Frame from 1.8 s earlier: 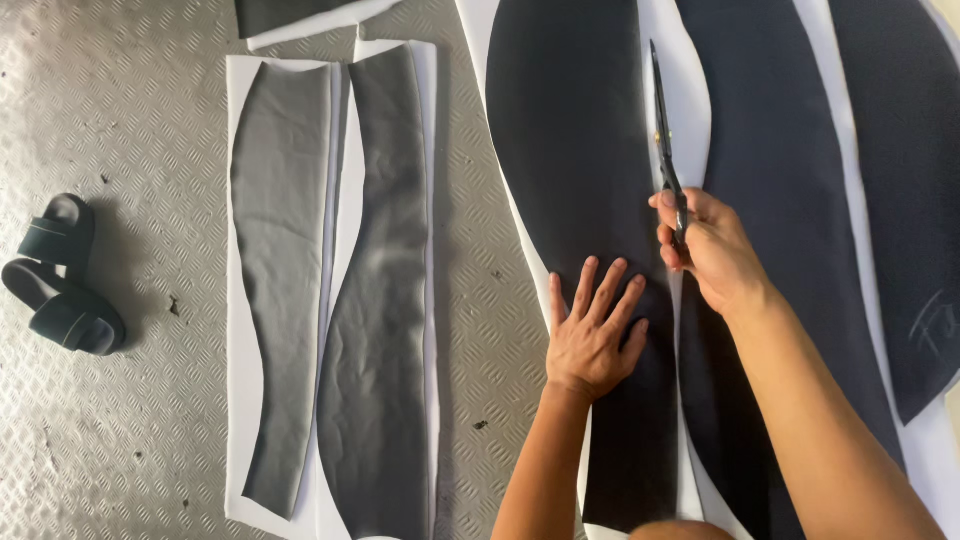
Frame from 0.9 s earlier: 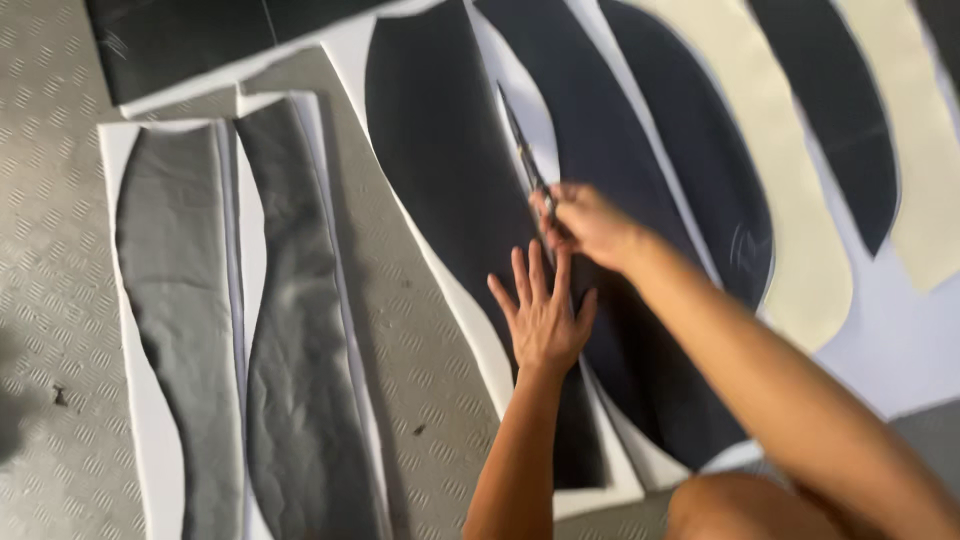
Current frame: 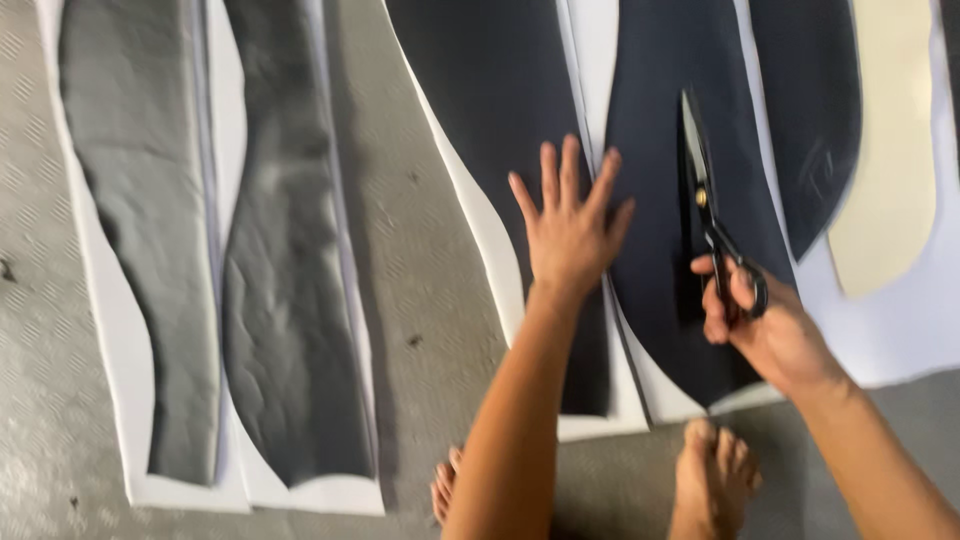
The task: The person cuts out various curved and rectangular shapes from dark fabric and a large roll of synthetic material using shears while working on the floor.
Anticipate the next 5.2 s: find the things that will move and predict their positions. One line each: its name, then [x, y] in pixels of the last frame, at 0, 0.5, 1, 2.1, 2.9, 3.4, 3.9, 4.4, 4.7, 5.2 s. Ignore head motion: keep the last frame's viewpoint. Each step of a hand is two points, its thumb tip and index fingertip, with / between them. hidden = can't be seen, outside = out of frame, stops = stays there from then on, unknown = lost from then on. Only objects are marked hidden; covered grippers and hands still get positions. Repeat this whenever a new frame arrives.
black tailor's shears: [705, 207] [848, 479] [825, 489] [811, 434] [804, 398] [794, 381] [799, 396] [787, 347] [782, 334] [767, 278]
left hand: [632, 204]/[613, 149] [720, 276]/[723, 220] [724, 285]/[726, 229] [727, 286]/[727, 231] [726, 282]/[728, 227] [725, 285]/[726, 230] [728, 288]/[732, 233] [722, 285]/[724, 231] stops
right hand: [743, 272]/[702, 269] [894, 533]/[841, 505] outside/[824, 531] [858, 501]/[820, 471] [845, 450]/[811, 442] [851, 429]/[810, 433] [841, 453]/[806, 428] [832, 405]/[798, 402] [826, 405]/[784, 385] [805, 343]/[766, 335]

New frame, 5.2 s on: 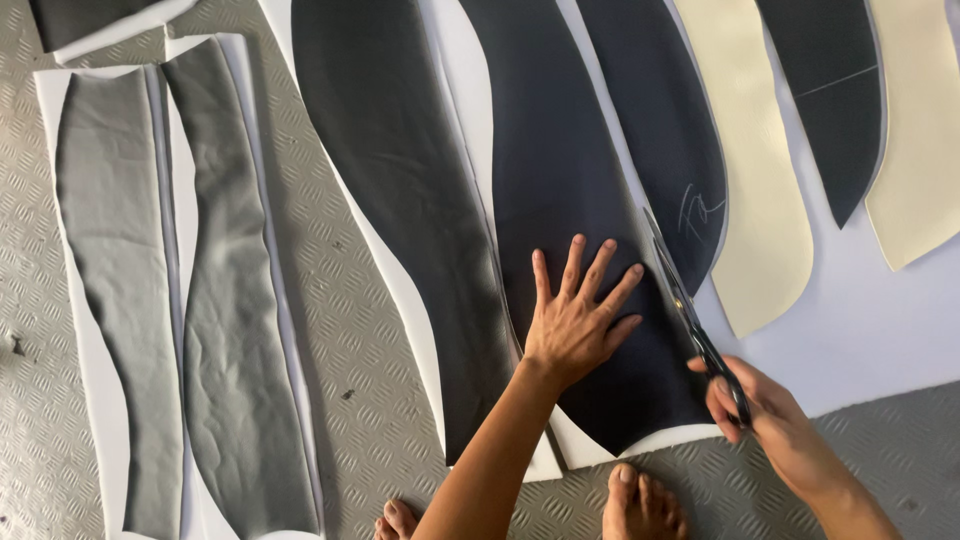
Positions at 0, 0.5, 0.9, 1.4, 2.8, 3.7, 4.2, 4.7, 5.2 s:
black tailor's shears: [689, 312] [663, 263] [643, 221] [635, 194] [571, 22] outside outside outside outside
left hand: [639, 326]/[639, 270] [633, 319]/[633, 266] [568, 189]/[564, 139] [532, 101]/[520, 55] [528, 88]/[518, 39] [529, 75]/[520, 25] [536, 85]/[529, 31] [546, 92]/[541, 38] [558, 88]/[551, 32]
right hand: [723, 378]/[693, 369] [702, 330]/[672, 322] [678, 286]/[653, 285] [667, 255]/[639, 255] [603, 65]/[580, 91] outside outside outside outside

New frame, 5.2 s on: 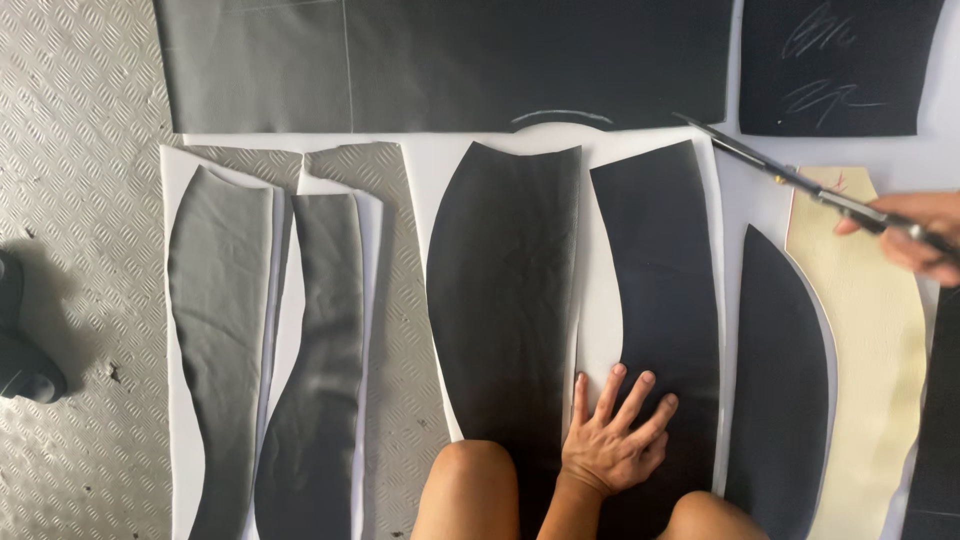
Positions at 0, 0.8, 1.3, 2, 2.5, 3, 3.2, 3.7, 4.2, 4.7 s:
black tailor's shears: [802, 183] [772, 139] [694, 137] [643, 134] [568, 134] [479, 129] [479, 132] [659, 376] [625, 394] [623, 356]
right hand: [878, 234]/[832, 231] [845, 165]/[816, 160] [785, 170]/[770, 160] [713, 152]/[700, 145] [633, 142]/[631, 141] [538, 133]/[544, 143] [539, 137]/[540, 148] [700, 427]/[669, 430] [667, 464]/[639, 485] [633, 417]/[605, 410]

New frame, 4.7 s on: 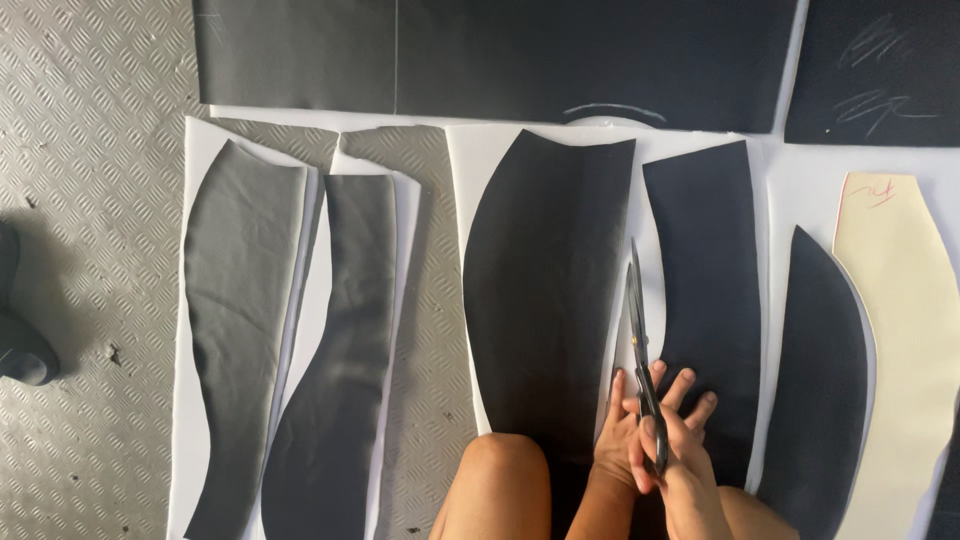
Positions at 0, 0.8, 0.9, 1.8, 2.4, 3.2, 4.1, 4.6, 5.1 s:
black tailor's shears: [641, 354] [625, 307] [629, 307] [647, 251] [894, 427] [931, 479] [897, 499] hidden hidden
wide black curved panel on foam: [540, 360] [540, 360] [540, 360] [540, 360] [540, 360] [540, 360] [415, 411] [426, 377] [450, 373]
navy curved panel on foam: [710, 364] [710, 364] [710, 364] [710, 364] [710, 364] [712, 468] outside outside outside
left hand: [698, 439]/[714, 403] [689, 428]/[703, 393] [690, 424]/[703, 393] [700, 427]/[704, 378] [685, 401]/[699, 364] [690, 407]/[699, 371] [552, 444]/[556, 403] [424, 428]/[369, 427] [428, 441]/[382, 435]
right hand: [652, 416]/[620, 409] [621, 386]/[605, 359] [625, 382]/[607, 356] [634, 329]/[617, 300] [823, 450]/[859, 447] [830, 460]/[875, 463] [816, 454]/[854, 455] unknown

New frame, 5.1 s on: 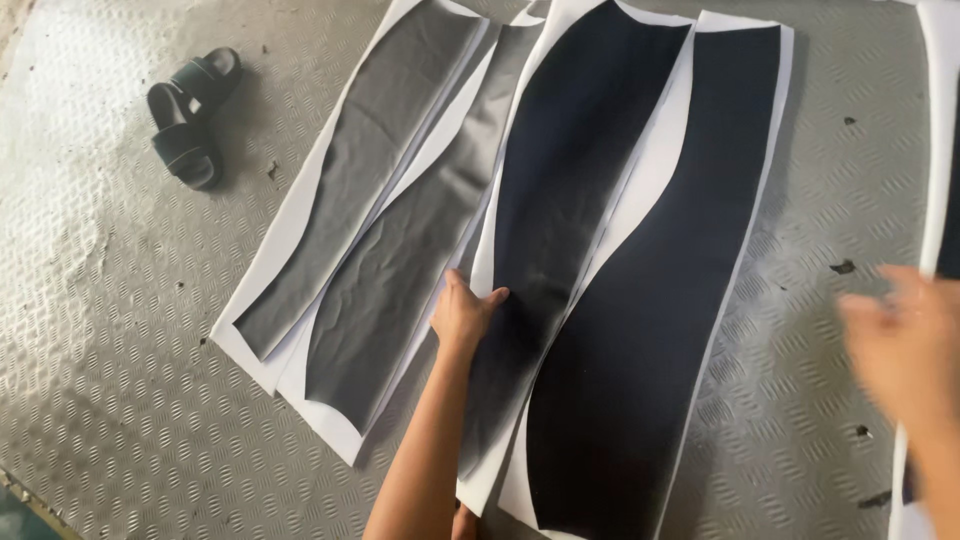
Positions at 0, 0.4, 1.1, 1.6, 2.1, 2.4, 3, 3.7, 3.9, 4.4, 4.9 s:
wide black curved panel on foam: [543, 240] [562, 214] [669, 239] [679, 256] [659, 246] [711, 396] [660, 283] [611, 283] [614, 279] [634, 263] [638, 248]
left hand: [503, 292]/[460, 276] [516, 272]/[504, 237] [601, 378]/[550, 281] [603, 395]/[576, 336] [619, 368]/[572, 304] [663, 341]/[713, 246] [621, 346]/[585, 279] [567, 315]/[543, 254] [562, 309]/[543, 267] [578, 309]/[560, 275] [582, 269]/[556, 233]
right hand: [790, 297]/[822, 257] [601, 202]/[562, 217] [711, 171]/[728, 115] [689, 293]/[762, 253] [674, 284]/[708, 261] [790, 326]/[791, 233] [663, 153]/[616, 103] [668, 279]/[695, 262] [668, 289]/[686, 286] [688, 233]/[724, 201] [697, 213]/[735, 185]

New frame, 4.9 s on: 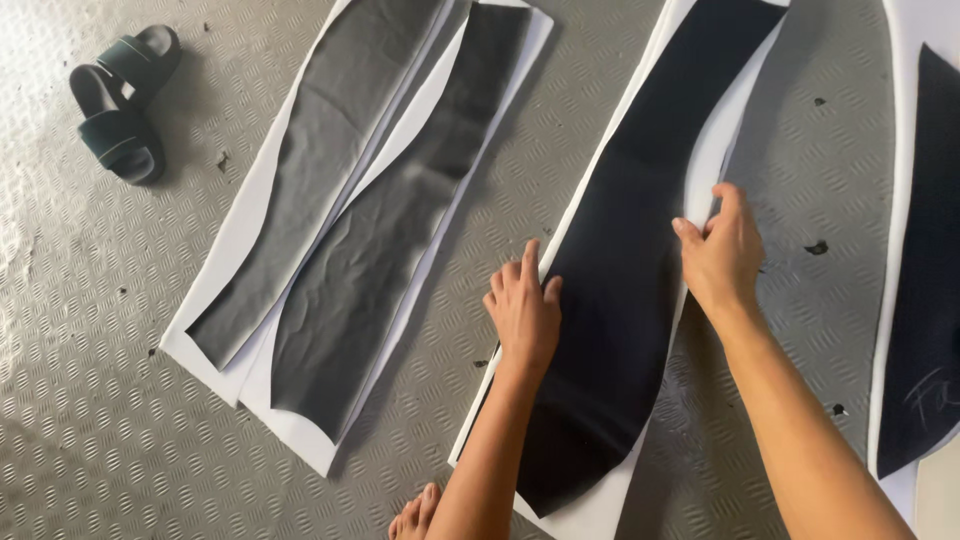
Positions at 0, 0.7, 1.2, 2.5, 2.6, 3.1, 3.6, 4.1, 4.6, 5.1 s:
black tailor's shears: hidden hidden hidden hidden hidden hidden hidden [739, 51] [637, 5] outside
wrinkled grey curved panel on foam: [390, 222] [384, 213] [428, 255] [484, 285] [478, 286] [431, 254] [458, 263] [493, 255] stops
left hand: [558, 283]/[532, 244] [361, 258]/[322, 234] [366, 299]/[335, 289] [422, 382]/[429, 335] [420, 374]/[426, 333] [357, 306]/[340, 263] [530, 191]/[511, 157] [547, 194]/[532, 163] [554, 188]/[538, 155] [555, 194]/[541, 163]
right hand: [676, 227]/[715, 200] [709, 313]/[742, 295] [705, 314]/[723, 300] [519, 238]/[520, 220] [521, 242]/[529, 229] [850, 345]/[884, 317] [812, 262]/[817, 254] [728, 137]/[724, 153] [705, 23]/[692, 55] [642, 11]/[648, 34]

